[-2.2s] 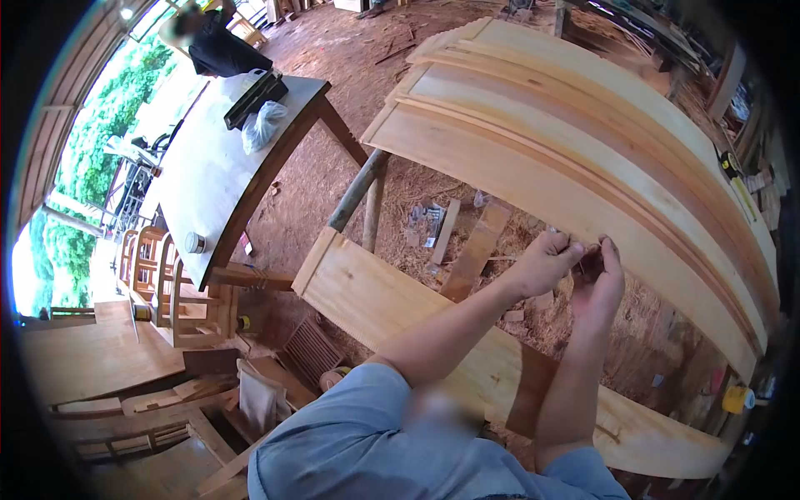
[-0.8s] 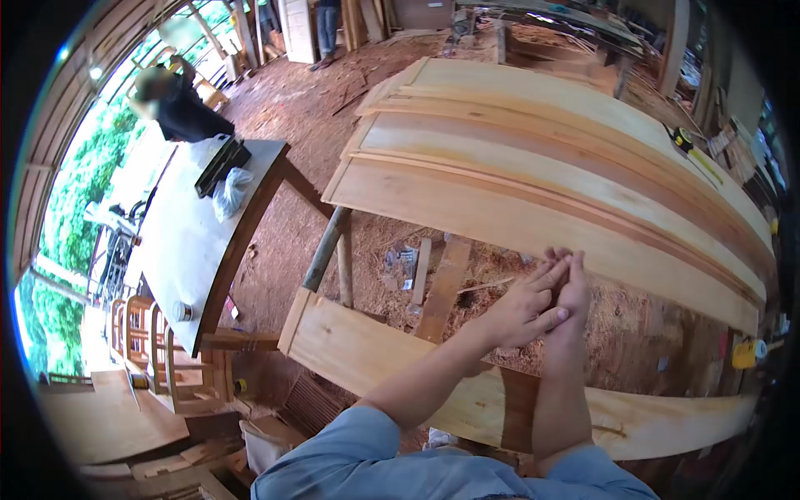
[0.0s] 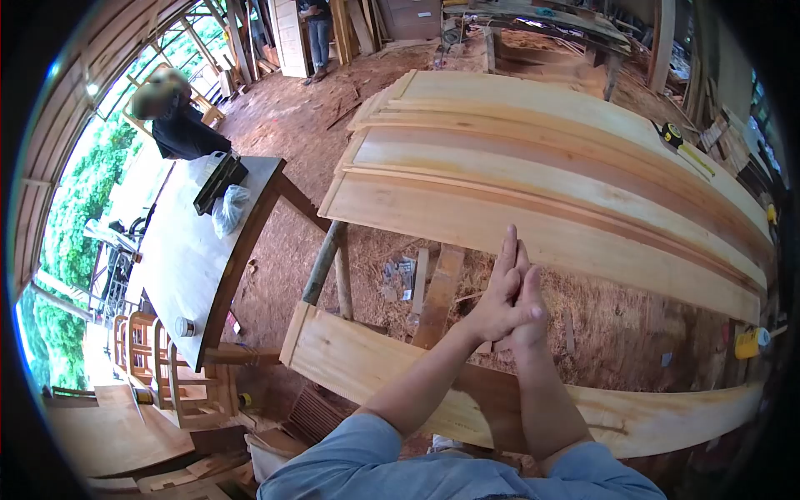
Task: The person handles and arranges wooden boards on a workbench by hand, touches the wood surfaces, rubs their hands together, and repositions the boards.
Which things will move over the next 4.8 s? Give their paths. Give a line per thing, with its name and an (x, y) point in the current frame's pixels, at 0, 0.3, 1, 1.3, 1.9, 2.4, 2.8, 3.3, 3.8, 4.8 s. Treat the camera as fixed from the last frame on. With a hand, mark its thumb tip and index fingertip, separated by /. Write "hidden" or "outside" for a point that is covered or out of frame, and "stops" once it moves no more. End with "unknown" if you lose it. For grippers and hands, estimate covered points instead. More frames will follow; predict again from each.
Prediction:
left hand: (536, 300)/(521, 238) (509, 254)/(496, 228) (506, 279)/(533, 263) (501, 286)/(531, 265) (499, 298)/(538, 269) (504, 291)/(532, 271) (505, 294)/(527, 276) (503, 295)/(520, 276) (513, 270)/(531, 274) (513, 288)/(529, 279)
right hand: (542, 264)/(521, 238) (515, 277)/(504, 245) (516, 282)/(507, 267) (514, 284)/(509, 277) (507, 288)/(499, 290) (500, 286)/(490, 291) (512, 284)/(499, 287) (509, 286)/(500, 294) (523, 271)/(511, 268) (515, 287)/(514, 294)

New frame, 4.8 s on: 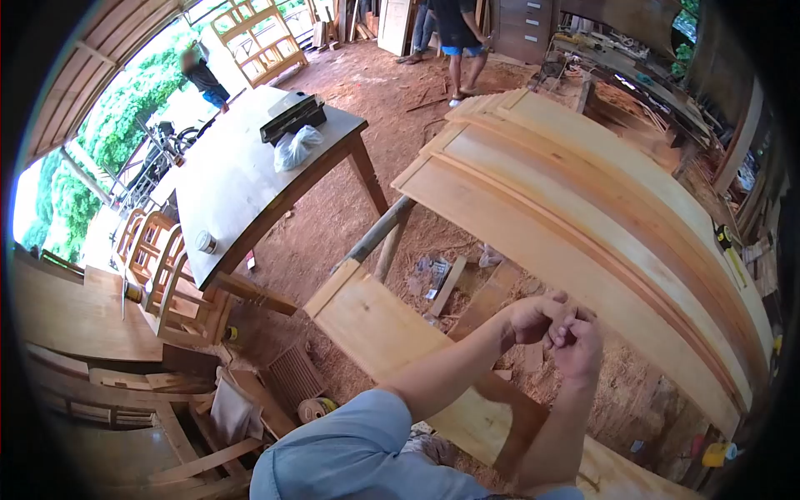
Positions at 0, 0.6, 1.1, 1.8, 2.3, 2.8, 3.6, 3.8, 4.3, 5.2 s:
long pale wooden board with a dark streak: (500, 422) (500, 422) (500, 422) (639, 480) (613, 476) (593, 475) (595, 480) (560, 445) (524, 419) (471, 361)
left hand: (572, 315)/(583, 313) (577, 289)/(573, 296) (567, 437)/(574, 420) outside/(641, 487) outside/(603, 485) (589, 446)/(589, 418) (601, 436)/(585, 416) (593, 422)/(582, 399) (463, 397)/(441, 397) (327, 230)/(328, 226)
right hand: (574, 315)/(571, 321) outside outside outside outside outside outside unknown

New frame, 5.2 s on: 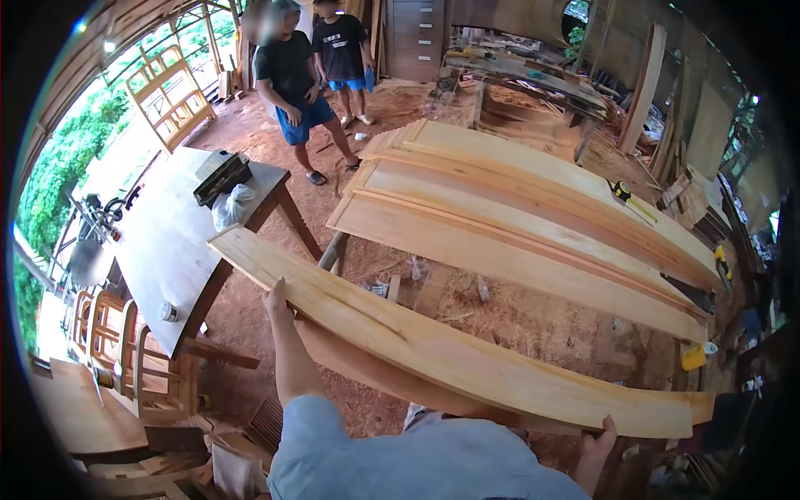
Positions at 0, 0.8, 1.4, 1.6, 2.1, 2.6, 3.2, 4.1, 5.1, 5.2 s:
long pale wooden board with a dark streak: (431, 350) (538, 333) (546, 291) (544, 292) (518, 280) (522, 276) (559, 292) (541, 261) stops
left hand: (281, 275)/(280, 272) (306, 252)/(307, 253) (369, 235)/(371, 238) (432, 247)/(433, 244) (451, 244)/(445, 247) (471, 257)/(461, 269) (406, 230)/(412, 234) (440, 281)/(428, 283) (393, 431)/(390, 426) (362, 444)/(357, 438)
right hand: (610, 412)/(608, 403) (630, 336)/(624, 334) (665, 317)/(662, 317) (666, 324)/(663, 324) (655, 316)/(649, 320) (621, 307)/(615, 313) (627, 313)/(619, 316) (577, 368)/(582, 358) (566, 361)/(567, 365) (568, 360)/(570, 366)

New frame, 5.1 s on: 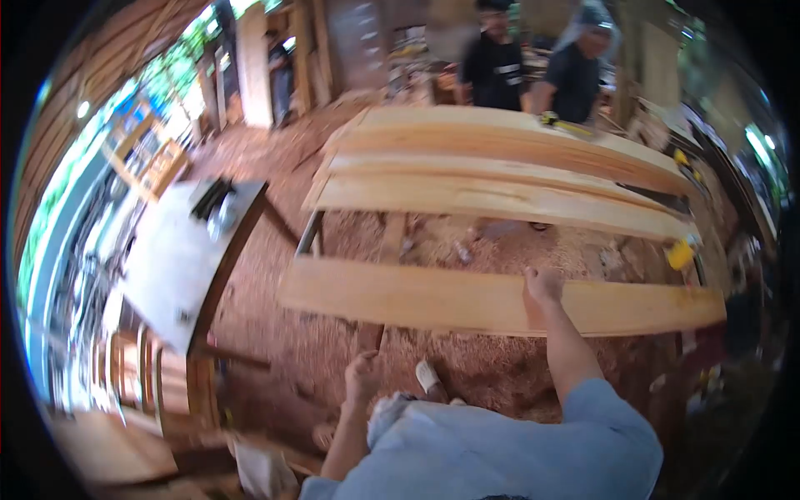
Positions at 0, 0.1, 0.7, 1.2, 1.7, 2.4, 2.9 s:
left hand: (378, 355)/(376, 352) (357, 383)/(353, 380) (299, 412)/(294, 415) (258, 354)/(257, 359) (246, 289)/(247, 290) (302, 190)/(305, 191) (316, 150)/(314, 151)
right hand: (529, 265)/(535, 272) (531, 263)/(539, 274) (441, 257)/(455, 263) (388, 251)/(397, 257) (419, 255)/(425, 262) (365, 136)/(372, 140) (378, 124)/(396, 122)

